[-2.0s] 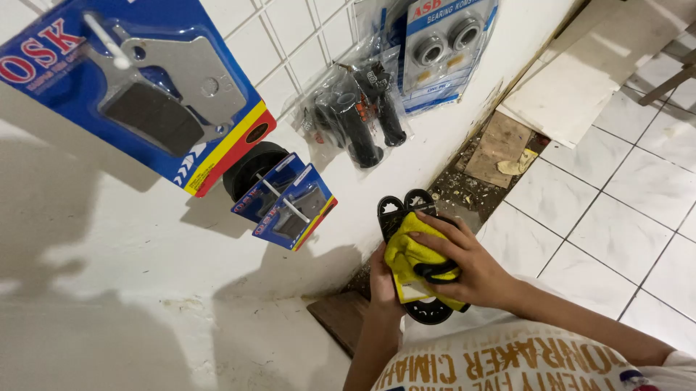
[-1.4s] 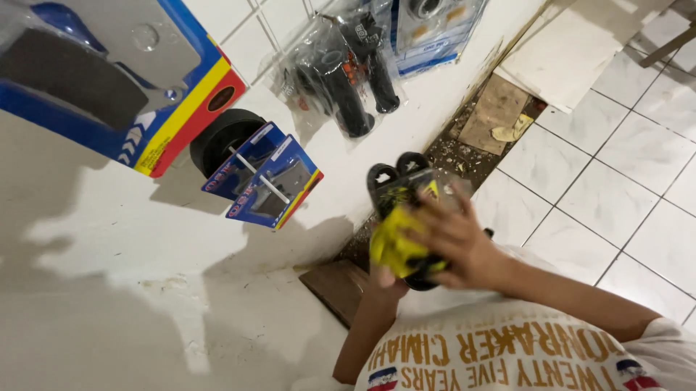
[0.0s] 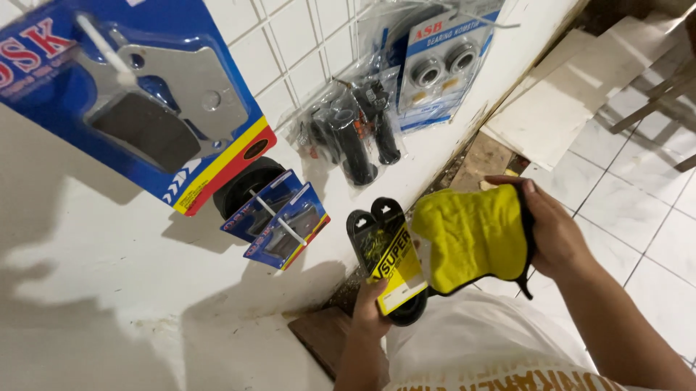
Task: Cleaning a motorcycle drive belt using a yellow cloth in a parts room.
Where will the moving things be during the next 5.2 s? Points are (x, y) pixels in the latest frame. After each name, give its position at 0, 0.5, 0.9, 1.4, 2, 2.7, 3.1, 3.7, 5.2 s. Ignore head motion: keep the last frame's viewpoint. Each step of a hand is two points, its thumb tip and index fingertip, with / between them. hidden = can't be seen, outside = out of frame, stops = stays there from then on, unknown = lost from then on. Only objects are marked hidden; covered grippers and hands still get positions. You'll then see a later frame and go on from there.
yellow cloth with black backing: (473, 237) (495, 245) (493, 247) (452, 268) (419, 247) (410, 286) (416, 258) (456, 223) (460, 222)
black drive belt in yellow sleeve: (391, 261) (388, 302) (394, 343) (376, 330) (366, 327) (358, 337) (363, 331) (380, 330) (360, 317)
left hand: (384, 281)/(402, 248) (373, 270)/(392, 243) (414, 281)/(435, 274) (391, 267)/(405, 287) (362, 257)/(388, 256) (370, 269)/(389, 242) (368, 260)/(386, 238) (387, 258)/(396, 260) (372, 262)/(373, 232)
right hand: (528, 182)/(489, 181) (548, 186)/(514, 186) (551, 179)/(509, 180) (482, 219)/(451, 223) (473, 232)/(457, 219) (444, 242)/(416, 239) (459, 230)/(442, 221) (485, 217)/(477, 207) (539, 196)/(530, 192)

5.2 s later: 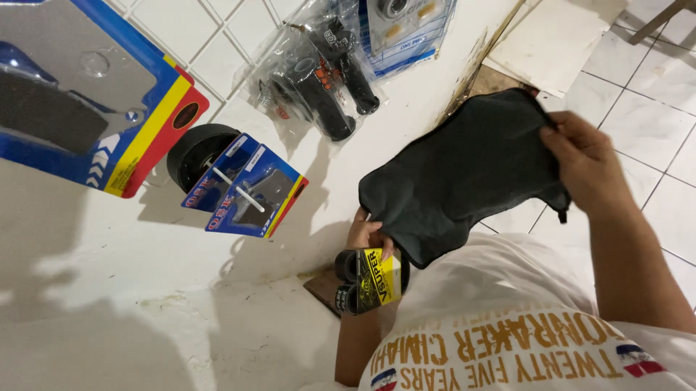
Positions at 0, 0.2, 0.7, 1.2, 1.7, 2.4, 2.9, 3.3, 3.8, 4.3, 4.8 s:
yellow cloth with black backing: (462, 172) (471, 159) (465, 174) (412, 216) (413, 208) (422, 217) (399, 215) (414, 236) (421, 203) (430, 219) (430, 221)
black drive belt in yellow sleeve: (371, 279) (368, 278) (369, 286) (383, 287) (388, 286) (393, 291) (378, 287) (360, 297) (378, 296) stops
left hand: (376, 224)/(376, 195) (371, 219)/(372, 195) (374, 217)/(386, 196) (397, 218)/(403, 198) (402, 220)/(413, 205) (408, 220)/(419, 211) (369, 217)/(386, 199) (374, 225)/(394, 209) (384, 226)/(396, 216) (394, 227)/(398, 206) (379, 215)/(395, 215)
right hand: (545, 130)/(535, 127) (569, 121)/(560, 114) (557, 117)/(555, 105) (430, 214)/(416, 196) (425, 223)/(407, 204) (429, 259)/(404, 251) (434, 283)/(410, 269) (444, 204)/(428, 184) (456, 199)/(449, 187) (447, 216)/(446, 190) (460, 215)/(462, 200)

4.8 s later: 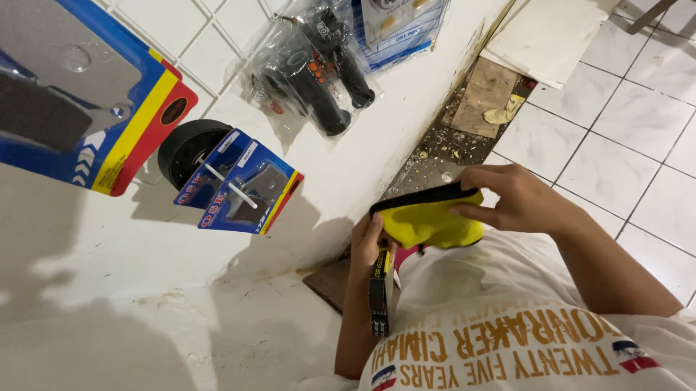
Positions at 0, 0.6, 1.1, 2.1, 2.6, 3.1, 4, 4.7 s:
yellow cloth with black backing: (428, 219) (424, 205) (437, 199) (438, 215) (439, 203) (434, 197) (462, 193) (430, 209)
black drive belt in yellow sleeve: (382, 291) (364, 286) (381, 291) (371, 291) (370, 291) (380, 295) (391, 289) (387, 292)
left hand: (378, 214)/(394, 214) (341, 213)/(359, 223) (379, 219)/(413, 216) (379, 233)/(381, 235) (380, 228)/(387, 222) (403, 228)/(414, 216) (374, 218)/(421, 208) (405, 226)/(410, 203)
right hand: (459, 213)/(460, 197) (458, 205)/(460, 212) (466, 159)/(440, 172) (477, 191)/(481, 202) (477, 183)/(468, 176) (459, 156)/(448, 133) (476, 170)/(452, 149) (446, 210)/(437, 174)

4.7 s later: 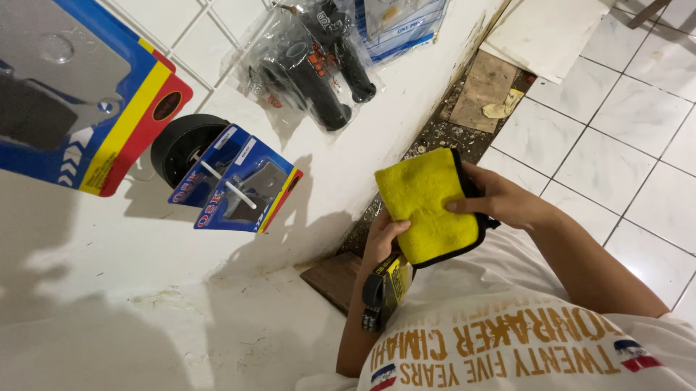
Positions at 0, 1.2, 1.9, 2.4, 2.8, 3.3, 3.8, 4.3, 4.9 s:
yellow cloth with black backing: (431, 206) (444, 208) (435, 187) (463, 175) (474, 167) (479, 167) (443, 169) (424, 198) (415, 219)
black drive belt in yellow sleeve: (386, 289) (390, 287) (403, 287) (411, 249) (420, 220) (398, 198) (421, 210) (414, 208) (385, 195)
left hand: (405, 223)/(410, 199) (379, 216)/(423, 202) (413, 213)/(430, 215) (393, 206)/(426, 202) (392, 209)/(421, 192) (371, 201)/(404, 182) (387, 212)/(419, 202) (379, 215)/(412, 200) (397, 232)/(400, 205)
right hand: (448, 208)/(439, 171) (490, 198)/(478, 205) (452, 214)/(446, 179) (475, 169)/(469, 155) (485, 160)/(481, 149) (484, 164)/(485, 152) (439, 176)/(436, 149) (432, 235)/(393, 218) (447, 252)/(411, 245)

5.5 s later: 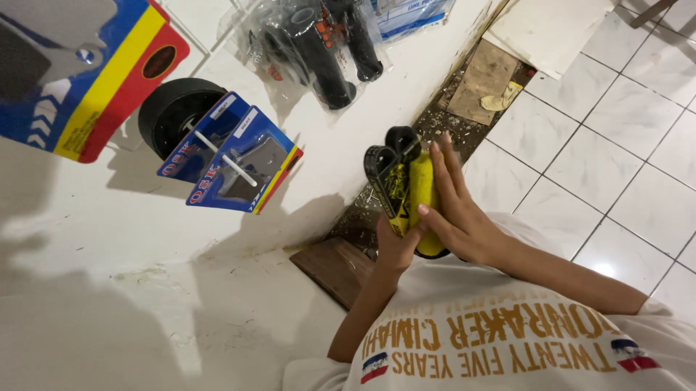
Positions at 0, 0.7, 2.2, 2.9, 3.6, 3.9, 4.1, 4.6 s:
yellow cloth with black backing: (424, 199) (415, 203) (408, 177) (423, 174) (444, 158) (445, 174) (449, 176) (452, 164)
black drive belt in yellow sleeve: (396, 187) (404, 175) (410, 222) (412, 217) (410, 195) (412, 195) stops
left hand: (423, 220)/(413, 193) (392, 208)/(412, 196) (385, 200)/(402, 183) (384, 201)/(411, 187) (378, 201)/(412, 188) (382, 203)/(414, 192) stops
right hand: (421, 205)/(432, 146) (406, 221)/(402, 173) (389, 207)/(385, 161) (402, 204)/(405, 163) (438, 184)/(460, 150) (423, 209)/(455, 158) (428, 199)/(456, 169) (442, 185)/(457, 154)

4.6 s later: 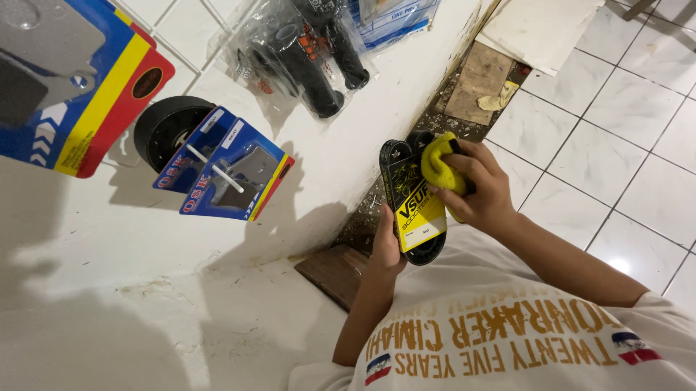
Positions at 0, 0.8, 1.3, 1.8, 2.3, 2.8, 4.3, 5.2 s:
yellow cloth with black backing: (444, 166) (435, 163) (408, 175) (421, 141) (411, 147) (410, 159) (407, 175) (441, 141)
black drive belt in yellow sleeve: (413, 200) (408, 200) (410, 211) (421, 205) (417, 207) (412, 210) (417, 213) (416, 206)
right hand: (435, 187)/(448, 156) (423, 188)/(427, 143) (414, 196)/(405, 173) (411, 171)/(412, 147) (406, 176)/(405, 148) (414, 179)/(409, 157) (413, 196)/(405, 173) (435, 166)/(435, 144)

